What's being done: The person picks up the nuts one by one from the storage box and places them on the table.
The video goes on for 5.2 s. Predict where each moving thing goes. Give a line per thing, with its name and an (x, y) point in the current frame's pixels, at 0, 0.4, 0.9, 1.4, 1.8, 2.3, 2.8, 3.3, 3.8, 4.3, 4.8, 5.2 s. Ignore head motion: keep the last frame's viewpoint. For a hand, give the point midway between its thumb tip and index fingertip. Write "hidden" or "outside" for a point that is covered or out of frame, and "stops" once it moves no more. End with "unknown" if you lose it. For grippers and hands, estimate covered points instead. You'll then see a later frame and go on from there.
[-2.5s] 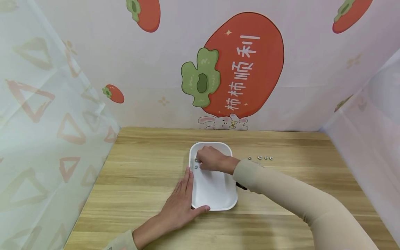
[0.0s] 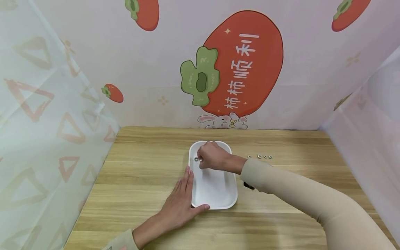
small silver metal nut: (201, 160) (208, 157) (221, 152) (233, 149) (243, 150) (255, 155) (258, 159) (258, 163) stops
right hand: (196, 164) (205, 161) (218, 156) (232, 154) (243, 154) (253, 159) (257, 161) (258, 164) stops

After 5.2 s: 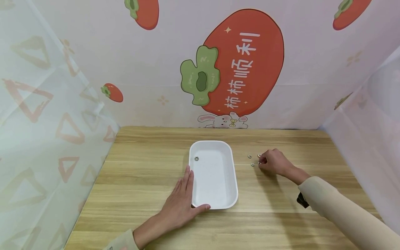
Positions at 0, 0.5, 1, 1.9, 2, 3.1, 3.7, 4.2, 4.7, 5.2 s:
right hand: (258, 166) (248, 161) (232, 155) (205, 154) (204, 155) (195, 160) stops

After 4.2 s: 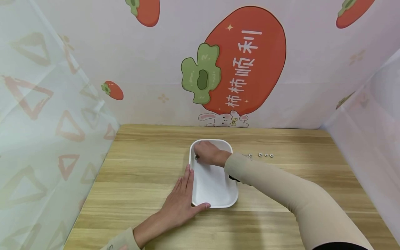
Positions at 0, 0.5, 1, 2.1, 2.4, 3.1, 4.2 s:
small silver metal nut: (197, 158) (197, 157) (197, 156) (213, 147) (223, 146) (252, 145) (269, 156)
right hand: (194, 159) (193, 159) (194, 159) (211, 152) (220, 149) (252, 148) (268, 160)

